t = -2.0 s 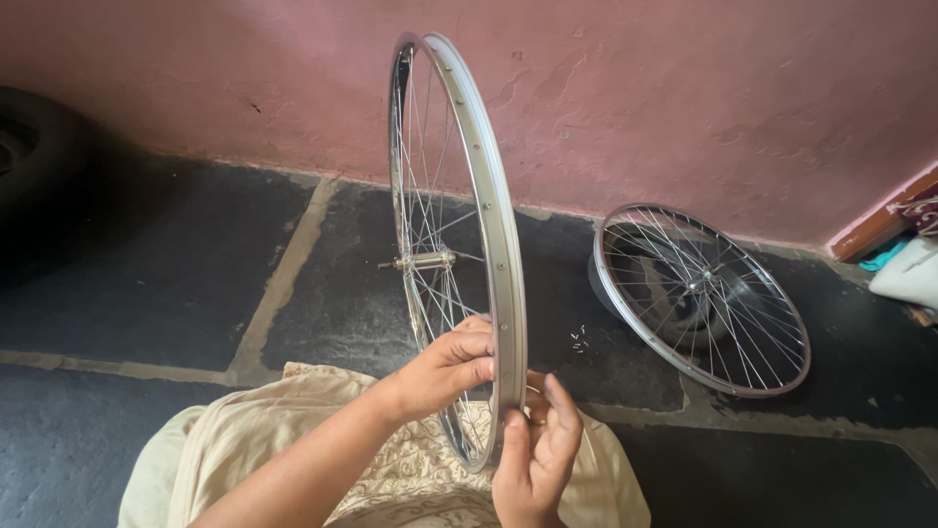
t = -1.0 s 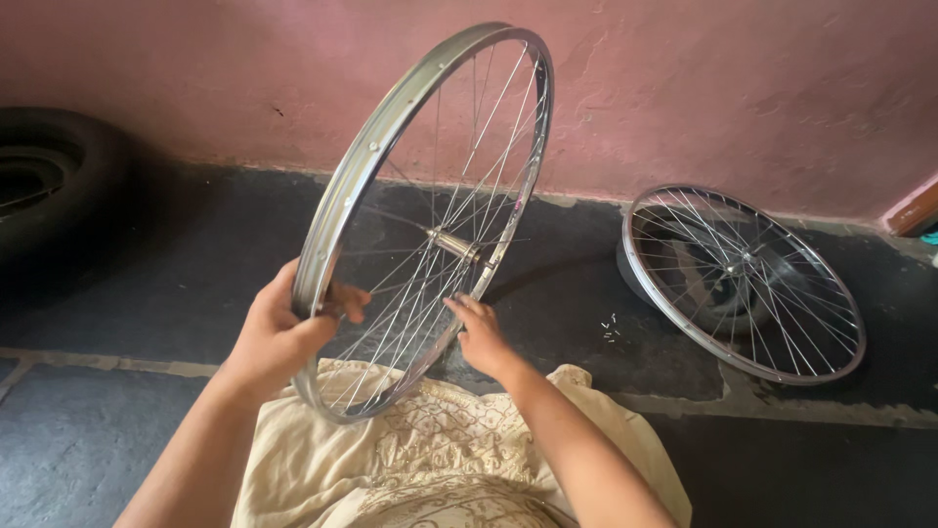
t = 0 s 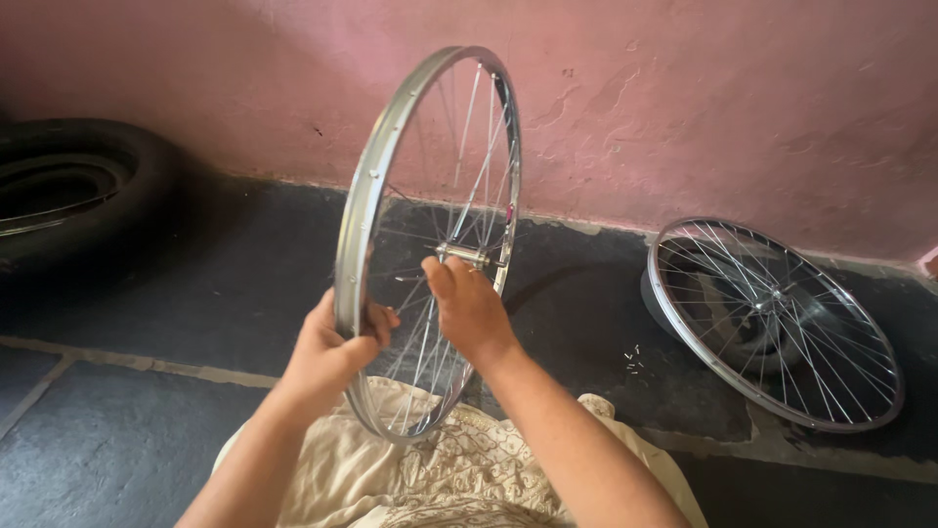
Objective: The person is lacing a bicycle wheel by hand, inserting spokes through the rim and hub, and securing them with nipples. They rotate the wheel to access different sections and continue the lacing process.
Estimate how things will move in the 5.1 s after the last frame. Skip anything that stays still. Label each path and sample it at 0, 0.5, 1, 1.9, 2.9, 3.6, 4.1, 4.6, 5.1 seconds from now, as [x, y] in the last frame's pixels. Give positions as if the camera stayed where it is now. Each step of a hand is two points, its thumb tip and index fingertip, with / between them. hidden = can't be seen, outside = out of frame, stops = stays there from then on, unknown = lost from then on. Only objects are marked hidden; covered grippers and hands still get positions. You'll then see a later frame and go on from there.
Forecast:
silver spoked bicycle wheel: [444, 248] [487, 264] [483, 260] [480, 276] [455, 262] [483, 258] [489, 263] [490, 274] [501, 280]
left hand: [371, 343]/[378, 293] [408, 393]/[422, 358] [389, 410]/[404, 373] [392, 399]/[423, 334] [307, 403]/[347, 319] [414, 391]/[443, 328] [550, 375]/[539, 349] [527, 356]/[536, 355] [553, 388]/[555, 388]
right hand: [445, 288]/[427, 263] [468, 279]/[487, 289] [485, 275]/[482, 266] [463, 334]/[454, 321] [618, 375]/[628, 369] [587, 377]/[584, 371] [484, 474]/[487, 465] [502, 497]/[503, 482] [524, 511]/[521, 501]

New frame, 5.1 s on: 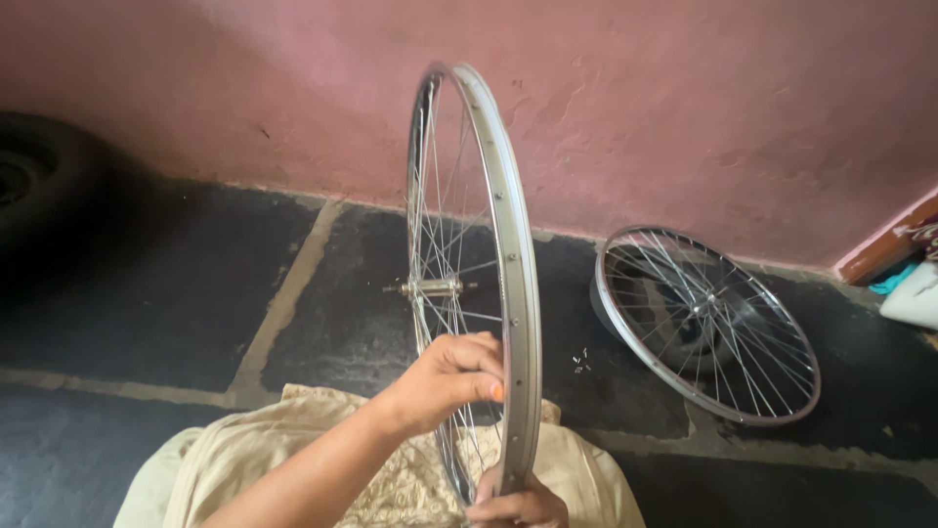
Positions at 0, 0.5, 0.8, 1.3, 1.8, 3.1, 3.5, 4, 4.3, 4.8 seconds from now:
silver spoked bicycle wheel: [451, 286] [435, 281] stops
small metal spoke nipple: hidden hidden [456, 505] [510, 467] [558, 433] [487, 378] [481, 382] hidden hidden hidden
left hand: [501, 394]/[503, 394] [484, 380]/[491, 385] [490, 375]/[493, 383] [488, 382]/[494, 386] [494, 369]/[495, 374] [483, 364]/[491, 363] [478, 373]/[492, 360] [483, 376]/[499, 368] stops
right hand: [475, 520]/[472, 510] [458, 521]/[459, 508] [462, 518]/[465, 509] outside/[467, 521] [568, 449]/[567, 436] [495, 398]/[491, 377] [489, 400]/[484, 381] [496, 398]/[496, 382] [499, 401]/[496, 380] [508, 421]/[515, 394]

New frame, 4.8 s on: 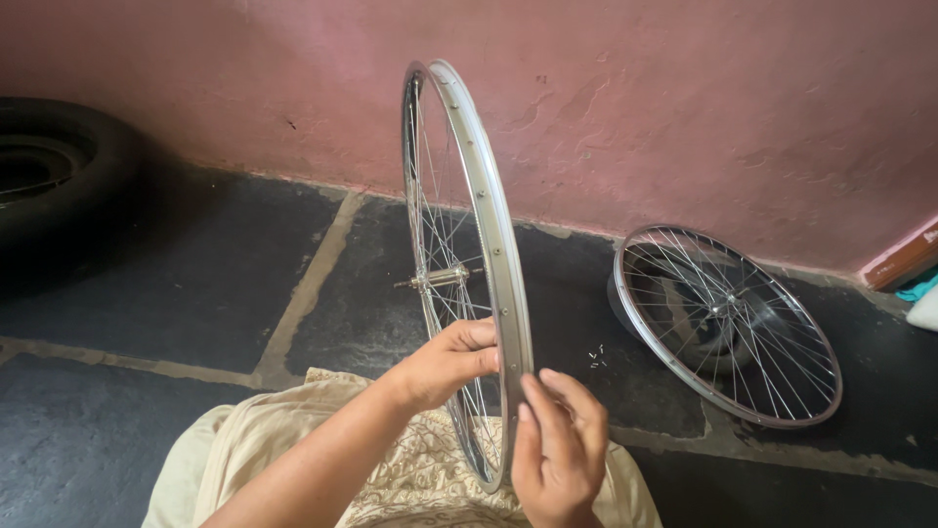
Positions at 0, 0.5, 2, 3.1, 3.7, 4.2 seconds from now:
silver spoked bicycle wheel: [454, 276] [455, 276] [459, 275] [456, 273] [436, 258] [454, 255]
left hand: [503, 360]/[520, 359] [503, 361]/[520, 359] [502, 361]/[513, 346] [507, 349]/[521, 353] [343, 336]/[366, 270] [327, 302]/[355, 242]
right hand: [525, 409]/[533, 383] [529, 441]/[543, 406] [531, 443]/[541, 408] [522, 437]/[535, 399] [430, 397]/[413, 376] [427, 367]/[415, 333]

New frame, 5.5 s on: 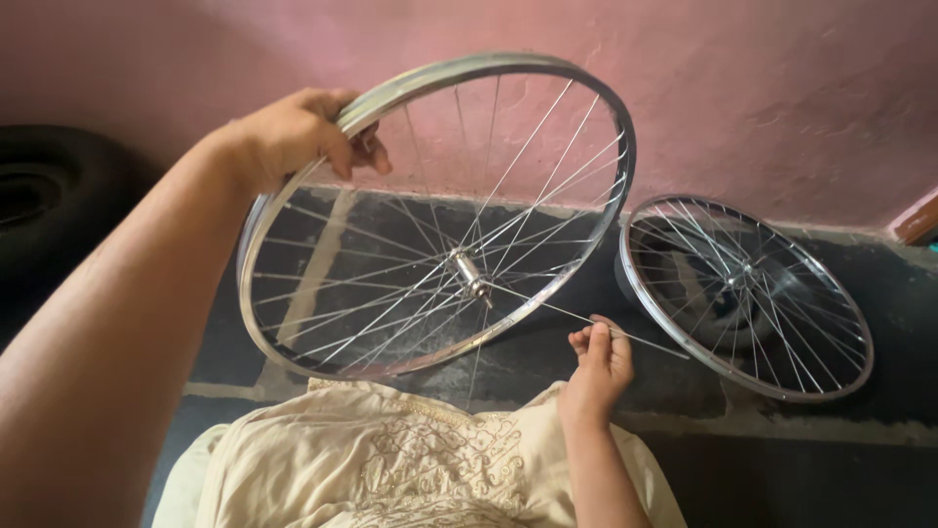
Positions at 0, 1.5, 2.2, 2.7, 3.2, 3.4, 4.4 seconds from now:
silver spoked bicycle wheel: [459, 255] [459, 256] [453, 255] [451, 255] [449, 259] [450, 264] [415, 253]
thin metal spoke: [586, 320] [580, 326] [576, 326] [578, 323] [584, 315] [586, 304] [531, 297]
left hand: [347, 168]/[383, 133] [334, 196]/[355, 159] [322, 203]/[345, 166] [323, 210]/[350, 169] [313, 229]/[338, 184] [307, 241]/[331, 194] [279, 244]/[294, 195]
right hand: [599, 324]/[591, 316] [598, 335]/[593, 331] [595, 335]/[590, 330] [595, 332]/[591, 326] [601, 324]/[596, 317] [603, 308]/[598, 301] [545, 304]/[542, 298]

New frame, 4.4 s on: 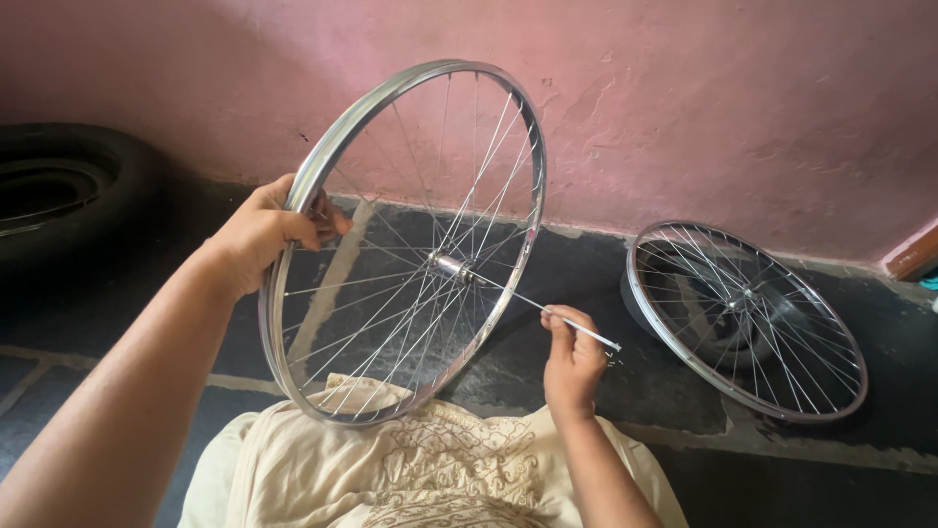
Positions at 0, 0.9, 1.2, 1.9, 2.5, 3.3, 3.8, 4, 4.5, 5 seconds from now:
silver spoked bicycle wheel: [437, 260] [461, 285] [468, 288] [462, 281] [462, 279] [471, 293] [470, 297] [472, 297] [481, 268] [466, 269]
thin metal spoke: [542, 308] [568, 387] [567, 386] [571, 382] [566, 378] [514, 247] [522, 243] [524, 232] [502, 217] [451, 230]
left hand: [311, 244]/[327, 199] [312, 311]/[334, 249] [328, 325]/[348, 267] [317, 319]/[333, 253] [320, 318]/[337, 259] [333, 334]/[350, 278] [326, 347]/[344, 296] [323, 352]/[339, 301] [372, 401]/[367, 346] [444, 214]/[451, 184]
right hand: [556, 315]/[554, 309] [584, 406]/[589, 399] [580, 397]/[584, 395] [587, 399]/[590, 393] [571, 381]/[580, 379] [515, 230]/[512, 195] [520, 235]/[527, 254] [520, 237]/[525, 238] [505, 227]/[505, 213] [460, 263]/[456, 249]

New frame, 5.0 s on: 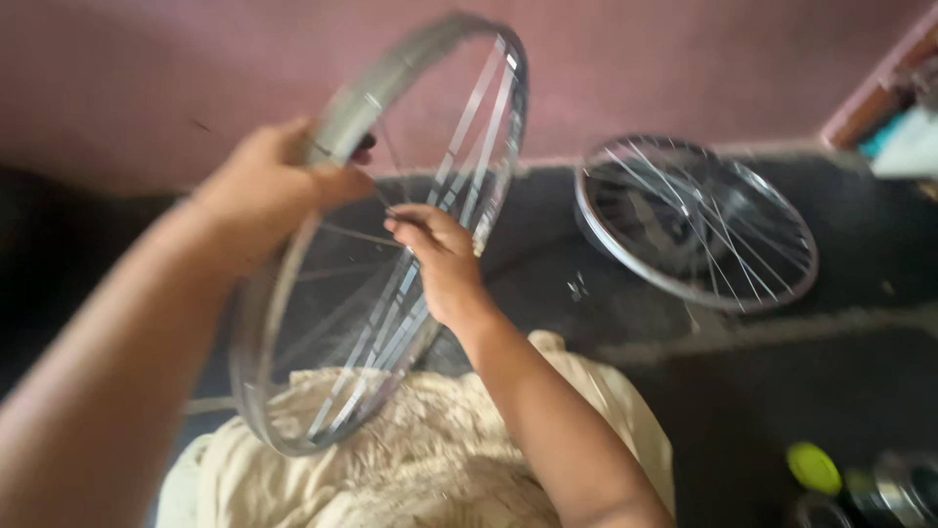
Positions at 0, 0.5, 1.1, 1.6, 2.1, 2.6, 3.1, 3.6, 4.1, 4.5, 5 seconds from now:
silver spoked bicycle wheel: [403, 238] [389, 240] [374, 227] [373, 220] [406, 228] [443, 223] [459, 232] [428, 241] [418, 243] [410, 243] [409, 241]
thin metal spoke: [381, 198] [330, 202] [316, 206] [308, 196] [365, 219] hidden hidden hidden hidden hidden hidden
small metal spoke nipple: hidden hidden hidden hidden hidden hidden [460, 406] [455, 446] [554, 318] [467, 288] [459, 288]
left hand: [362, 184]/[365, 148] [255, 221]/[291, 173] [199, 220]/[244, 173] [197, 210]/[243, 157] [293, 251]/[330, 202] [487, 269]/[462, 237] [494, 287]/[511, 281] [483, 309]/[495, 308] [484, 288]/[493, 287] [467, 287]/[485, 272] [455, 292]/[470, 279]
right hand: [403, 231]/[395, 216] [496, 254]/[495, 238] [586, 291]/[576, 282] [593, 295]/[592, 296] [553, 299]/[553, 299] [450, 410]/[453, 395] [468, 408]/[467, 398] [465, 438]/[463, 433] [558, 324]/[559, 310] [478, 294]/[472, 279] [469, 295]/[470, 280]

